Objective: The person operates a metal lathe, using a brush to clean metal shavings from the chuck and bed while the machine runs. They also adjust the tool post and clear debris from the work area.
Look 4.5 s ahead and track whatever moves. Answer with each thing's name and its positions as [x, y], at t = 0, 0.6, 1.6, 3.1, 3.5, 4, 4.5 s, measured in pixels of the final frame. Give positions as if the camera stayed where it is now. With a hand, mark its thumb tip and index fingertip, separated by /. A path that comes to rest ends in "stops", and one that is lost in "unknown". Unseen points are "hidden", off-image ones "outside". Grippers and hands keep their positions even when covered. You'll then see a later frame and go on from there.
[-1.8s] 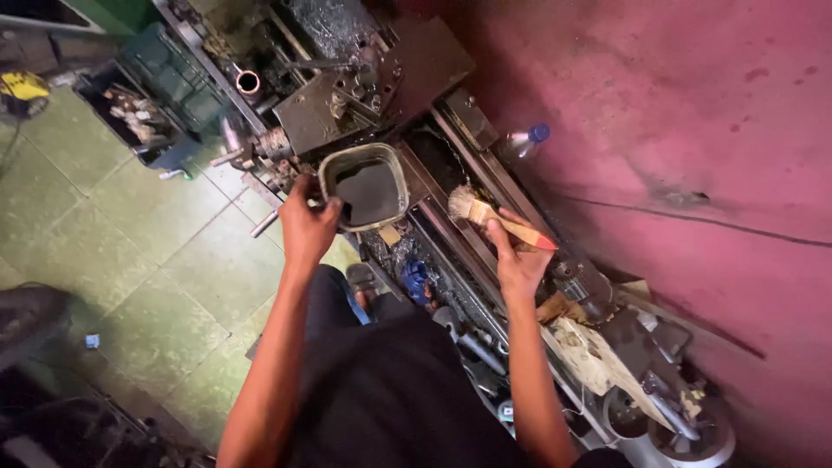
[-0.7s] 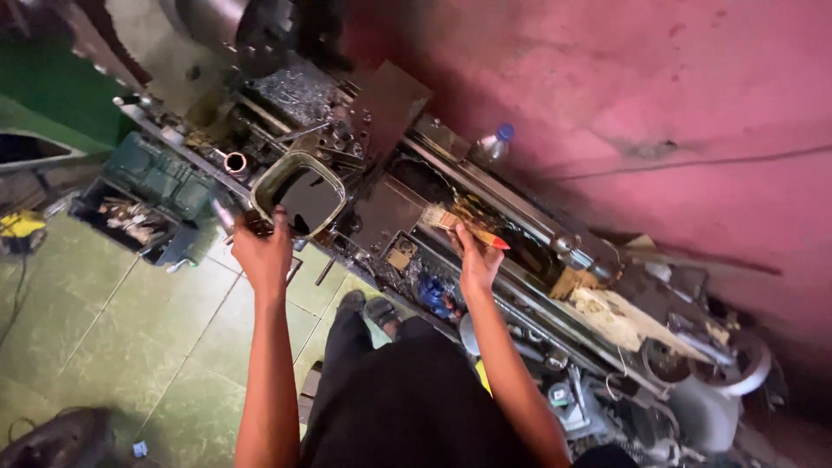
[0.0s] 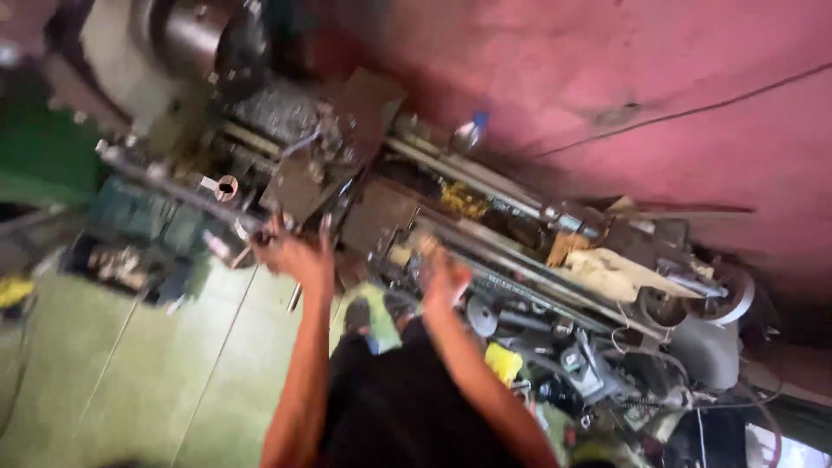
square plastic oil container: [351, 289] [381, 331] stops
paintbrush with red-tipped wooden handle: [438, 257] [451, 278] [428, 169] [412, 143] [413, 145] [410, 143] [417, 143]
left hand: [331, 223]/[276, 213] [318, 215]/[304, 201] [345, 174]/[316, 157] [346, 130]/[344, 116] stops
right hand: [436, 253]/[447, 264] [457, 275]/[454, 272] [422, 163]/[437, 166] [397, 140]/[400, 135] [402, 143]/[404, 138] [402, 143]/[406, 139] [409, 143]/[412, 141]

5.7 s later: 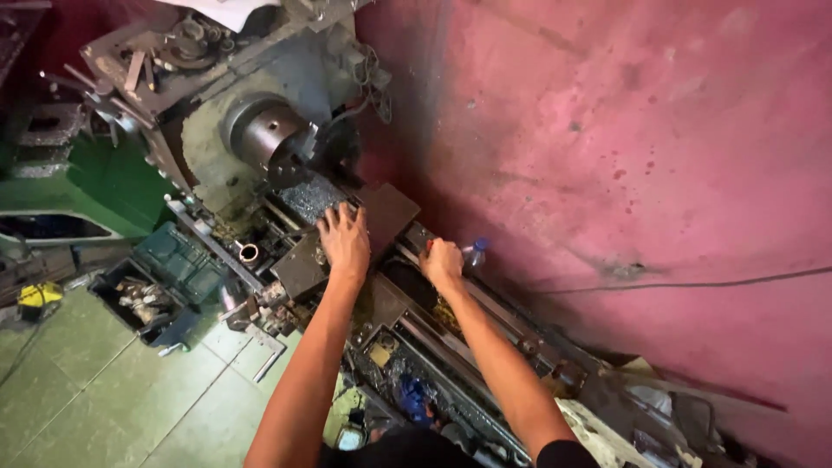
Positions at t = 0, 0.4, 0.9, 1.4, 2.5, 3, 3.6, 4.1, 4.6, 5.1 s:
paintbrush with red-tipped wooden handle: [429, 247] [423, 246] [418, 253] [428, 241] [434, 257] [448, 263] [463, 267] [470, 268] [459, 273] [449, 270]
right hand: [424, 252]/[430, 254] [403, 242]/[408, 237] [410, 253]/[414, 252] [419, 247]/[427, 248] [428, 249]/[430, 246] [439, 265]/[441, 263] [456, 267]/[458, 269] [462, 272]/[468, 273] [453, 269]/[458, 266] [442, 266]/[444, 261]

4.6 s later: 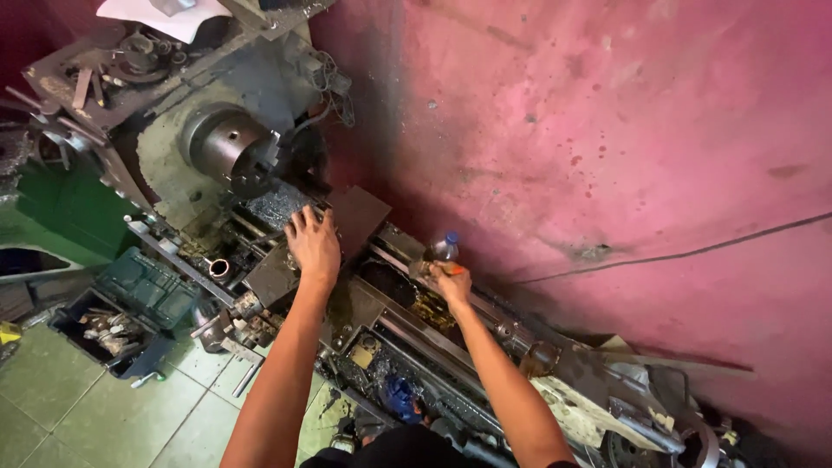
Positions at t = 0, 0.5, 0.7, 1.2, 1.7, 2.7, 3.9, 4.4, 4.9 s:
paintbrush with red-tipped wooden handle: [437, 269] [427, 267] [432, 268] [428, 266] [421, 265] [401, 248] [376, 270] [373, 267] [383, 270]
left hand: [329, 224]/[330, 213] [328, 225]/[329, 214] [331, 228]/[329, 216] [336, 228]/[335, 218] [337, 234]/[336, 218] [336, 233]/[337, 218] [337, 240]/[338, 222] [338, 243]/[337, 221] [346, 253]/[337, 223]
right hand: [431, 266]/[436, 263] [420, 264]/[422, 259] [426, 264]/[429, 260] [416, 261]/[421, 257] [412, 262]/[416, 257] [394, 250]/[401, 252] [357, 271]/[358, 272] [356, 267]/[361, 266] [372, 265]/[376, 263]

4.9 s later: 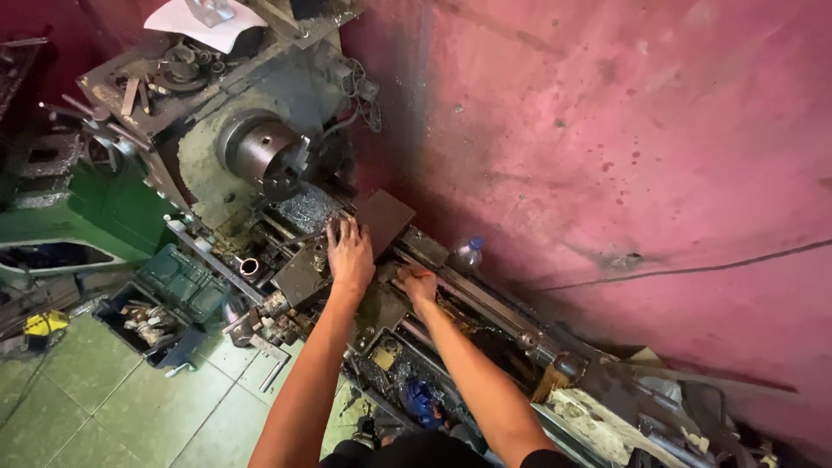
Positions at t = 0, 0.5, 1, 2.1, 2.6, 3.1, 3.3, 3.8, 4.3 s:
paintbrush with red-tipped wooden handle: [408, 274] [413, 260] [408, 262] [408, 249] [410, 251] [409, 250] [409, 248] [418, 252] [419, 252]
right hand: [397, 268]/[401, 267] [402, 254]/[408, 247] [396, 258]/[399, 252] [399, 249]/[402, 242] [401, 250]/[403, 241] [398, 250]/[400, 245] [408, 251]/[412, 253] [411, 253]/[418, 253] [408, 254]/[412, 247]

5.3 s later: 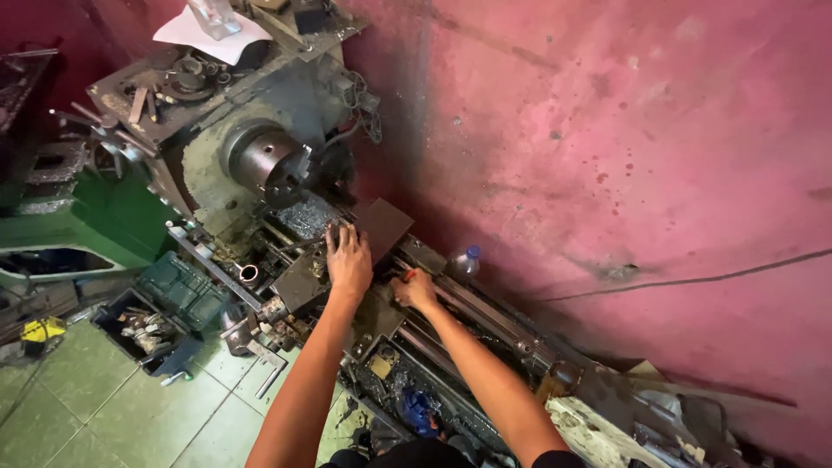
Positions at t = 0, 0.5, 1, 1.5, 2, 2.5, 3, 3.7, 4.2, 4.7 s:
paintbrush with red-tipped wooden handle: [404, 278] [405, 279] [409, 285] [407, 287] [418, 285] [414, 290] [404, 289] [423, 308] [417, 326] [419, 330]
right hand: [392, 281]/[402, 282] [397, 283]/[407, 285] [402, 287]/[410, 287] [398, 288]/[407, 290] [404, 289]/[414, 292] [397, 292]/[409, 291] [395, 291]/[395, 291] [412, 306]/[421, 309] [405, 328]/[413, 330] [405, 331]/[413, 333]

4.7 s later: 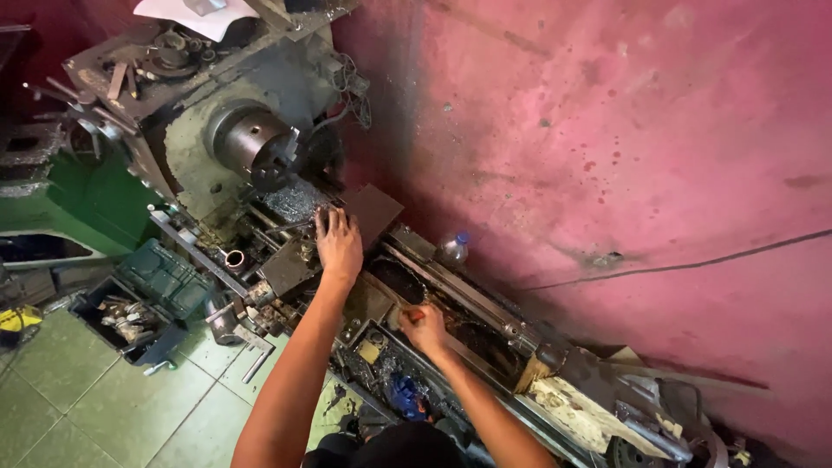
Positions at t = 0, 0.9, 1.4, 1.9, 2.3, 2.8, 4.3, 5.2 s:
paintbrush with red-tipped wooden handle: [410, 316] [406, 319] [414, 317] [417, 310] [420, 305] [420, 310] [425, 297] [427, 309]
left hand: [353, 234]/[352, 216] [353, 235]/[352, 215] [352, 237]/[352, 218] [375, 301]/[374, 276] [379, 331]/[382, 295] [373, 309]/[384, 299] stops
right hand: [395, 317]/[404, 319] [393, 319]/[395, 316] [401, 316]/[409, 315] [412, 304]/[413, 302] [409, 305]/[411, 300] [412, 308]/[414, 305] [417, 293]/[417, 294] [416, 310]/[418, 313]

